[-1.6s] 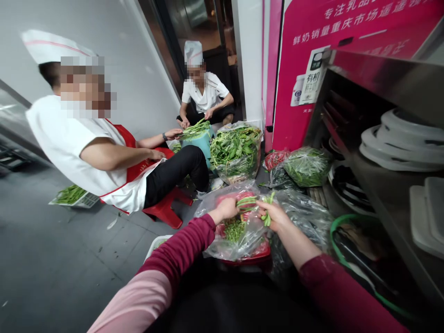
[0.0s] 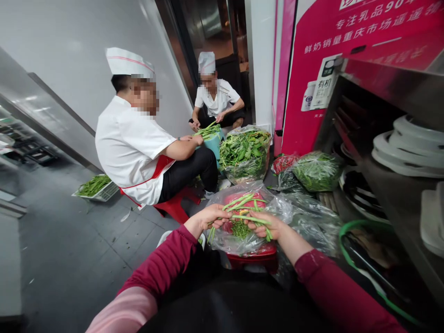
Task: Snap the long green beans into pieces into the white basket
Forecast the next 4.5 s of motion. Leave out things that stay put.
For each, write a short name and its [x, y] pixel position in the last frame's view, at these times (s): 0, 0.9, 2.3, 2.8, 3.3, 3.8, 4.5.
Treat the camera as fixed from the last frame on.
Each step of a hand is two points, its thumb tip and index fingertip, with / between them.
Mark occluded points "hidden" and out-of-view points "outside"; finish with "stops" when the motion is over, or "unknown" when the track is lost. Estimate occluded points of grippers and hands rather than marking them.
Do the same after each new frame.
bunch of green beans: [262, 225] [260, 225] [260, 225] [267, 205] [259, 225] [263, 231] hidden
left hand: [234, 216]/[230, 218] [247, 218]/[244, 220] [240, 213]/[239, 215] [239, 210]/[235, 218] [242, 216]/[238, 222] [227, 190]/[229, 197] [241, 207]/[239, 210]

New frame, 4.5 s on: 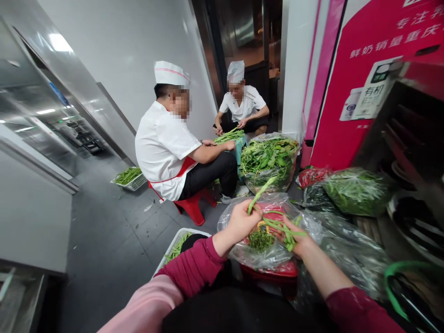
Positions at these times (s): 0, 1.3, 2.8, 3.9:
bunch of green beans: hidden [293, 236] [282, 226] [281, 237]
left hand: [265, 217]/[262, 219] [275, 224]/[273, 227] [254, 223]/[253, 228] [268, 230]/[267, 229]

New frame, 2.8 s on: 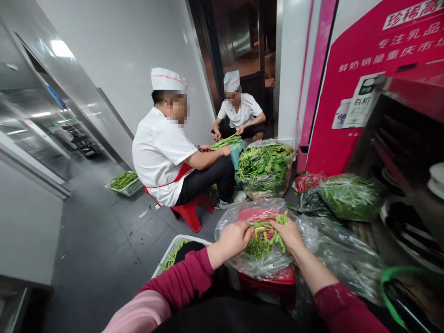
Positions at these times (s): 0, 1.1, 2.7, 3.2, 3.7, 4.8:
bunch of green beans: [280, 231] [279, 242] [294, 237] [270, 238] [285, 245] [281, 248]
left hand: [252, 229]/[251, 234] [266, 235]/[265, 235] [260, 221]/[257, 224] unknown
right hand: [269, 221]/[271, 216] [269, 224]/[267, 230] [285, 222]/[285, 224] [265, 224]/[266, 224] [276, 231]/[271, 231] [269, 234]/[269, 236]

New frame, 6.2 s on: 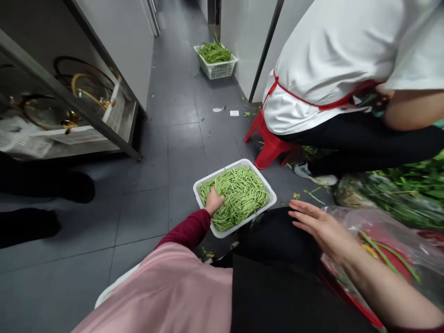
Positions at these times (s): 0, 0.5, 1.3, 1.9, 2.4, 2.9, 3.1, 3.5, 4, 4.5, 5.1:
small bunch of long green beans: [399, 258] [396, 249] outside outside outside outside outside outside outside outside outside
left hand: [227, 196]/[223, 189] [240, 191]/[236, 187] [404, 263]/[407, 269] outside [420, 281]/[411, 283] outside outside outside outside outside outside
right hand: [294, 214]/[293, 202] [422, 281]/[413, 275] outside outside outside outside outside outside outside outside outside

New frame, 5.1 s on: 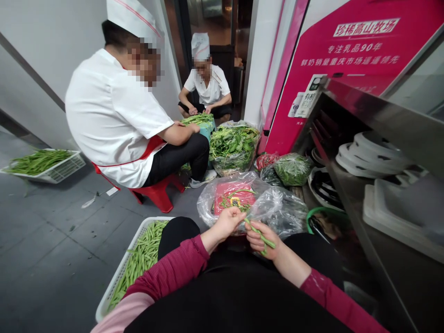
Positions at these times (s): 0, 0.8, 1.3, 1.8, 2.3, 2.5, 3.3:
small bunch of long green beans: [260, 237] [257, 212] [255, 201] [251, 200] [259, 212] [263, 212] [258, 222]
left hand: [247, 213]/[241, 220] [235, 200]/[233, 201] [244, 221]/[239, 223] [243, 199]/[242, 199] [252, 184]/[245, 187] [245, 187]/[237, 190] [248, 204]/[244, 211]
right hand: [247, 222]/[248, 230] [247, 201]/[248, 201] [243, 206]/[248, 206] [247, 200]/[248, 203] [252, 205]/[249, 212] [253, 200]/[254, 209] [248, 208]/[248, 214]

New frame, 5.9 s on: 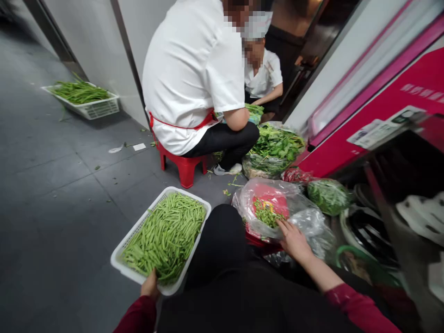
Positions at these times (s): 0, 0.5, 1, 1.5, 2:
clear plastic bag with bean scraps: [271, 210] [272, 210] [273, 211] [272, 206] [306, 184]
right hand: [287, 240]/[278, 221] [289, 230]/[284, 225] [303, 241]/[320, 224] [302, 212]/[305, 199] [318, 185]/[317, 172]

